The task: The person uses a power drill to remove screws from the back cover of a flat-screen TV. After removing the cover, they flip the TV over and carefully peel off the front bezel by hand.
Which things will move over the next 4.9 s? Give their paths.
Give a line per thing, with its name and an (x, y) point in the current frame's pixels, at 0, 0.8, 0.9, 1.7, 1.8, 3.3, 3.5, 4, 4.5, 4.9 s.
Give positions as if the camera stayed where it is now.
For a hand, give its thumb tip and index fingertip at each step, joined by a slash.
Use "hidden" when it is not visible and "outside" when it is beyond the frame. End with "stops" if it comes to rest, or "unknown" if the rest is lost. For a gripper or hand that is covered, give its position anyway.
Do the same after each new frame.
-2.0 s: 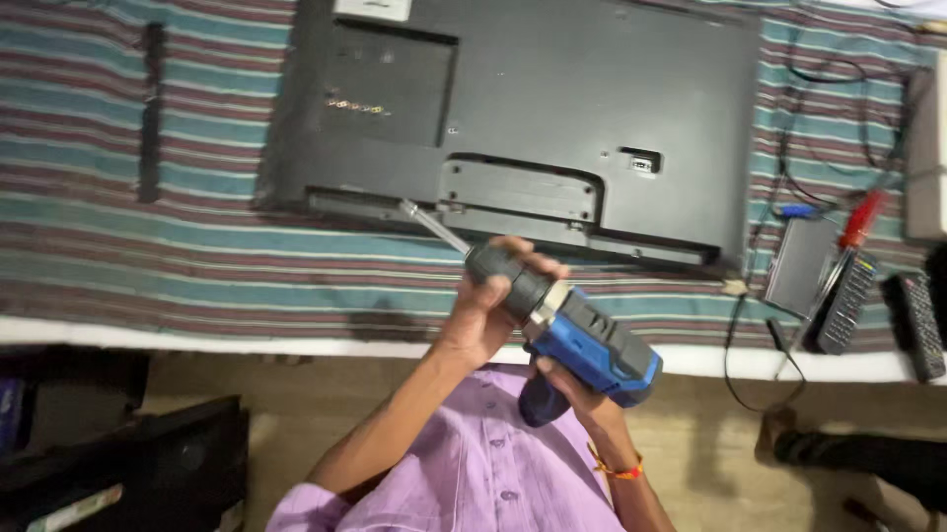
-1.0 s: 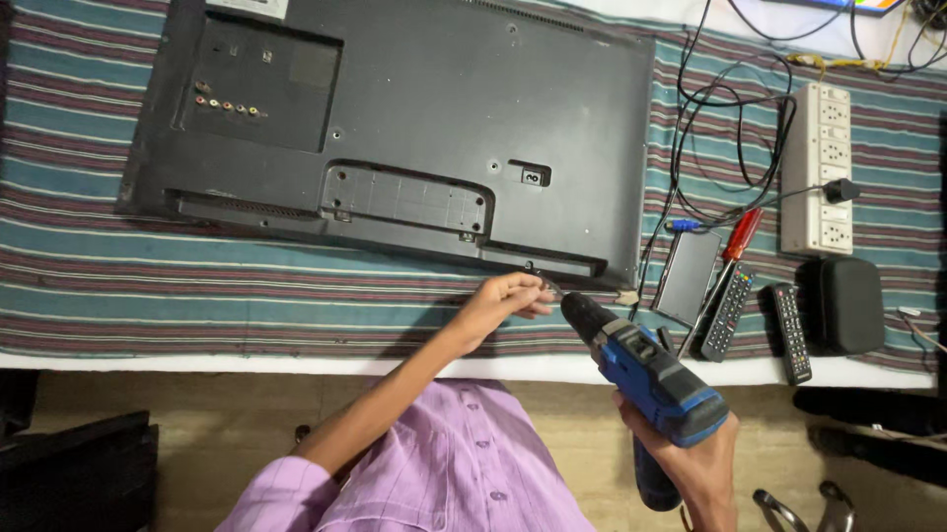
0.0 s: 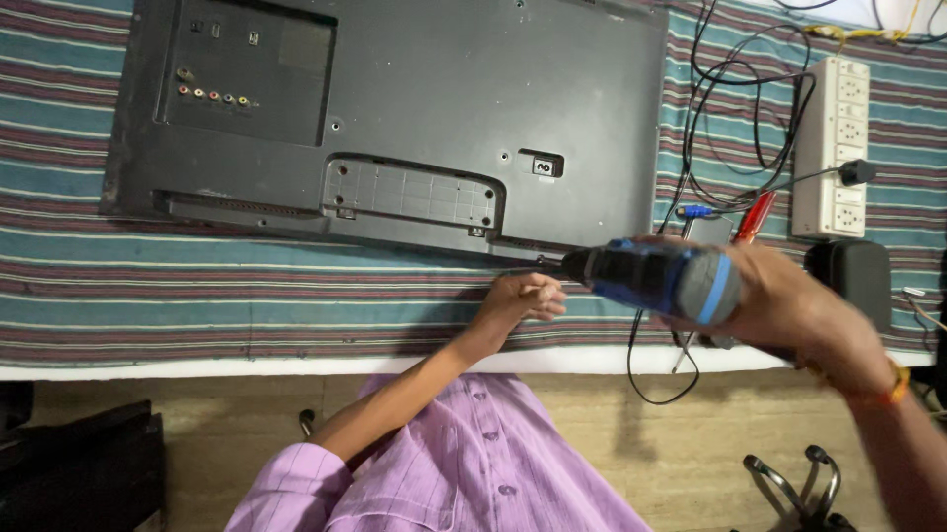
blue and black cordless drill: (658, 278) (690, 334) (709, 357) (764, 360) (758, 357) (754, 281) (783, 313) (885, 306) (777, 186) (775, 162)
left hand: (548, 289)/(558, 287) (532, 262)/(553, 276) (545, 263)/(558, 270) (551, 313)/(560, 323) (548, 314)/(557, 325) (604, 313)/(615, 325) (624, 296)/(639, 307) (637, 243)/(651, 243) (620, 230)/(635, 228) (620, 228)/(637, 229)
right hand: (667, 330)/(654, 258) (685, 383)/(681, 300) (692, 403)/(698, 314) (732, 380)/(758, 357) (726, 377)/(748, 355) (748, 326)/(759, 288) (781, 350)/(789, 318) (852, 347)/(864, 295) (743, 210)/(759, 185) (752, 196)/(766, 143)

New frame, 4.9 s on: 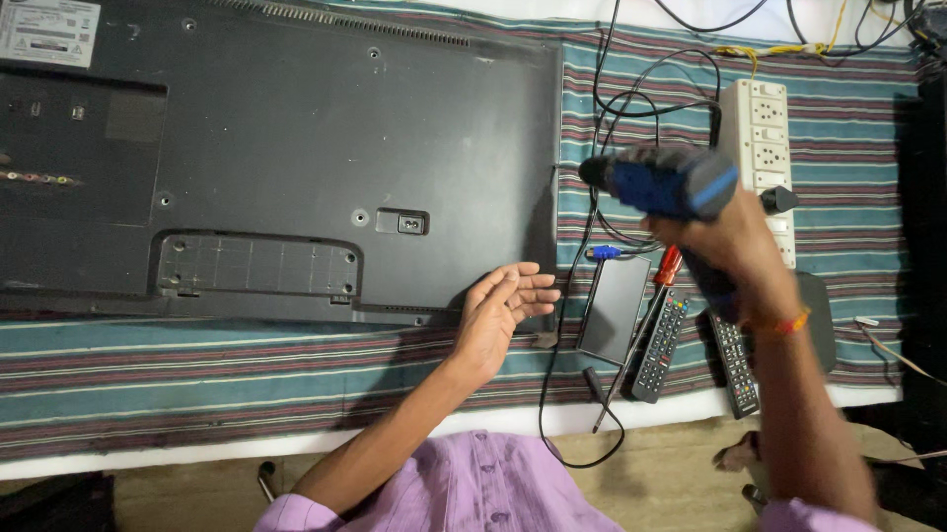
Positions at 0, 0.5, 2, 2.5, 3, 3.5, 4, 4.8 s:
blue and black cordless drill: (673, 189) (666, 100) (647, 33) (644, 27) outside (677, 27) (622, 343) (463, 346)
left hand: (511, 271)/(535, 269) (515, 276)/(537, 277) (467, 241)/(483, 232) (466, 238)/(483, 228) (462, 237)/(481, 228) (454, 224)/(471, 222) (390, 262)/(419, 271) (248, 338)/(273, 347)
right hand: (654, 228)/(661, 168) (665, 163)/(681, 120) (615, 70)/(635, 44) (614, 68)/(632, 39) outside (651, 79)/(669, 15) (594, 396)/(607, 340) (435, 400)/(467, 350)

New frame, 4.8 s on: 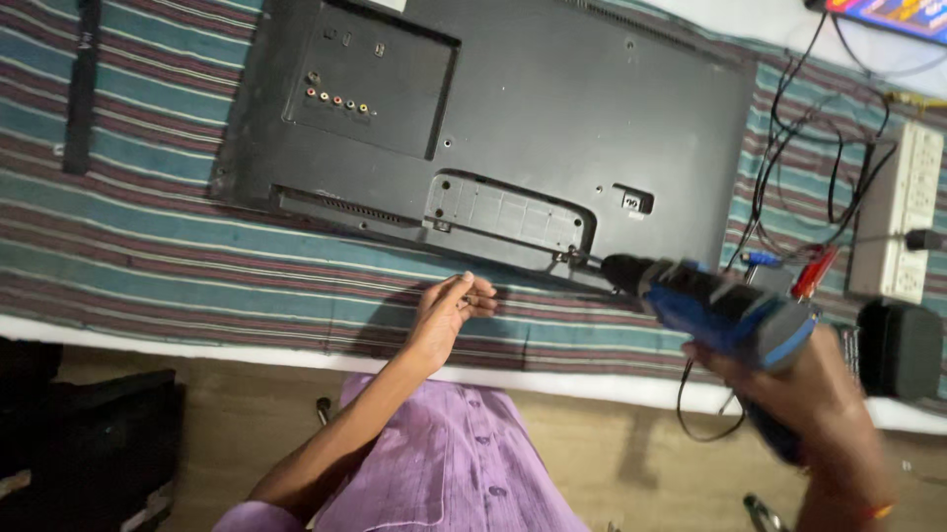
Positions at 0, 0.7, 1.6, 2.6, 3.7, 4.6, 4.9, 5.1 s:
blue and black cordless drill: (718, 313) (715, 275) (735, 336) (732, 292) (728, 235) (587, 231) (583, 203) (579, 174)
left hand: (465, 277)/(483, 290) (520, 281)/(534, 296) (535, 252)/(550, 263) (497, 281)/(510, 296) (504, 279)/(521, 296) (459, 255)/(475, 252) (446, 256)/(465, 260) (451, 258)/(469, 263)
right hand: (688, 353)/(712, 317) (688, 325)/(706, 287) (700, 386)/(722, 351) (697, 337)/(725, 303) (705, 284)/(729, 246) (559, 283)/(587, 235) (554, 253)/(589, 211) (558, 231)/(586, 183)

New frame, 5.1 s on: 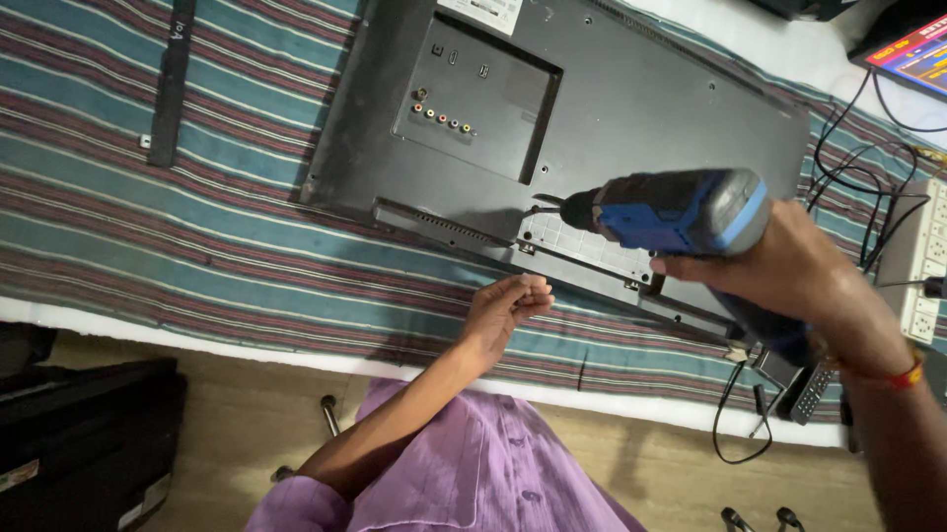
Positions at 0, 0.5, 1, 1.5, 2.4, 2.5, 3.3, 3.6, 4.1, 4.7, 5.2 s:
blue and black cordless drill: (681, 216) (662, 182) (713, 291) (672, 275) (649, 209) (657, 214) (661, 221) (615, 171) (611, 148) (625, 55) (553, 208)
handful of small black screws: hidden hidden (515, 277) (492, 295) (492, 302) (497, 297) (459, 270) (422, 250) (420, 256) (409, 251) (376, 224)
left hand: (524, 279)/(540, 284) (523, 271)/(539, 276) (509, 249)/(536, 256) (490, 268)/(510, 281) (493, 273)/(514, 285) (498, 271)/(516, 278) (450, 241)/(474, 252) (418, 217)/(445, 230) (415, 226)/(441, 241) (404, 222)/(431, 235) (355, 191)/(391, 199)
right hand: (659, 269)/(682, 223) (651, 241)/(672, 198) (695, 345)/(718, 295) (655, 324)/(684, 297) (640, 275)/(659, 216) (652, 282)/(664, 226) (636, 271)/(662, 226) (586, 222)/(622, 177) (584, 208)/(609, 148) (612, 136)/(619, 91) (535, 275)/(556, 223)

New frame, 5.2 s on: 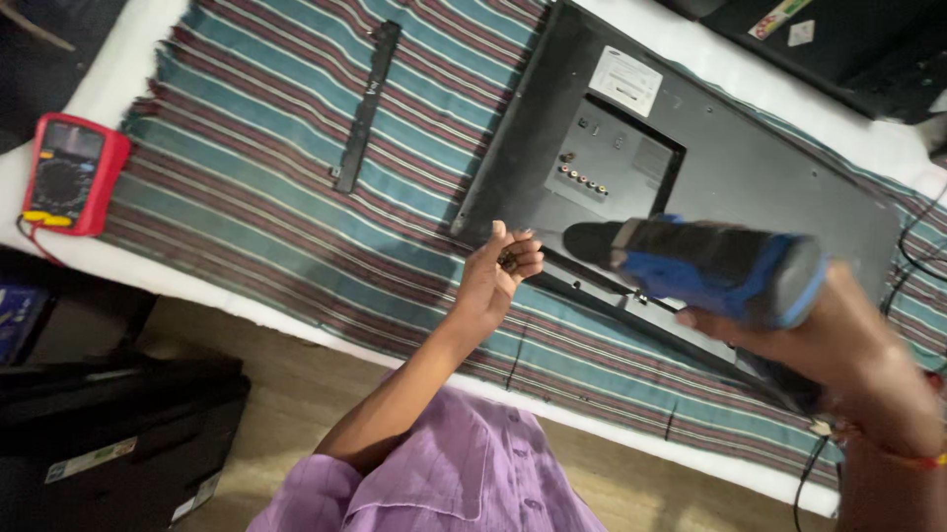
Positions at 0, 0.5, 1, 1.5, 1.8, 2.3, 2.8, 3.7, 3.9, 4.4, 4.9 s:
blue and black cordless drill: (707, 269) (644, 160) (625, 84) (615, 35) (608, 4) (653, 131) (602, 328) (565, 383) (557, 388) stops
handful of small black screws: (507, 262) (431, 268) (431, 276) (434, 271) (436, 267) (443, 243) (464, 237) (334, 183) (291, 140) (288, 114) (304, 139)
left hand: (496, 231)/(523, 242) (427, 246)/(444, 245) (426, 253)/(442, 254) (429, 249)/(448, 251) (428, 244)/(450, 247) (440, 216)/(455, 213) (465, 203)/(480, 210) (350, 164)/(358, 167) (310, 130)/(309, 128) (317, 127)/(326, 123) (423, 166)/(410, 132)
right hand: (690, 323)/(703, 282) (622, 209)/(637, 168) (597, 123)/(607, 82) (603, 84)/(607, 60) (606, 54)/(617, 24) (622, 174)/(647, 122) (578, 366)/(605, 303) (543, 420)/(578, 363) (541, 425)/(564, 374) stops

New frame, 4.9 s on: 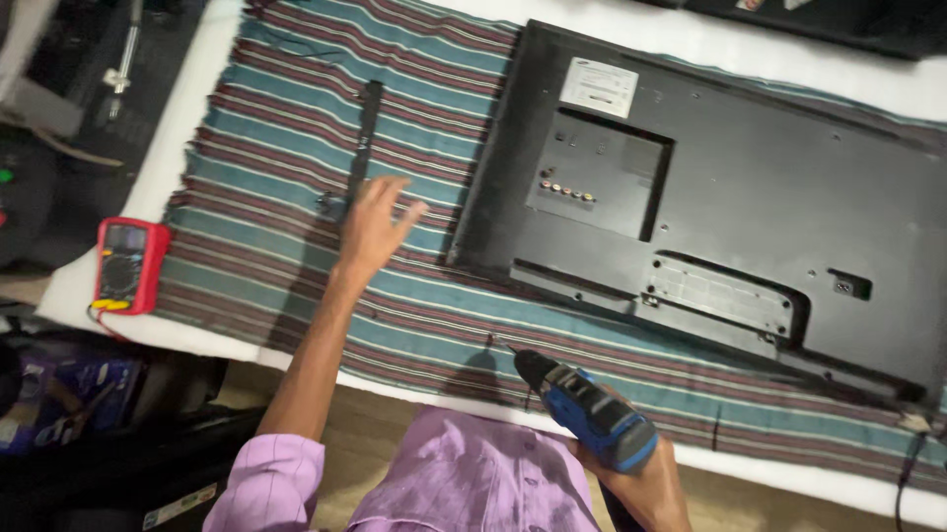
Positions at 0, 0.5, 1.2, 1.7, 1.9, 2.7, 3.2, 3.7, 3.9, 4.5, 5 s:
blue and black cordless drill: (592, 414) (579, 422) (600, 435) (858, 440) (896, 353) outside (908, 127) (892, 117) (894, 79) (893, 15) (927, 90)
black flat-screen TV: (710, 214) (710, 214) (712, 215) (713, 245) (712, 242) (728, 222) stops
left hand: (424, 208)/(408, 179) (510, 280)/(513, 190) (527, 207)/(482, 165) (524, 255)/(476, 213) (521, 254)/(476, 214) (810, 157)/(799, 138) (807, 167)/(797, 133) (806, 170)/(789, 139) (808, 170)/(791, 139) (803, 165)/(792, 139) (678, 79)/(697, 74)
right hand: (573, 451)/(599, 395) (565, 461)/(590, 401) (596, 478)/(612, 410) (817, 466)/(839, 394) (850, 391)/(870, 351) (914, 212)/outside (876, 153)/(898, 135) (864, 150)/(889, 130) (876, 123)/(889, 98) (885, 67)/(885, 39) (897, 147)/(929, 121)

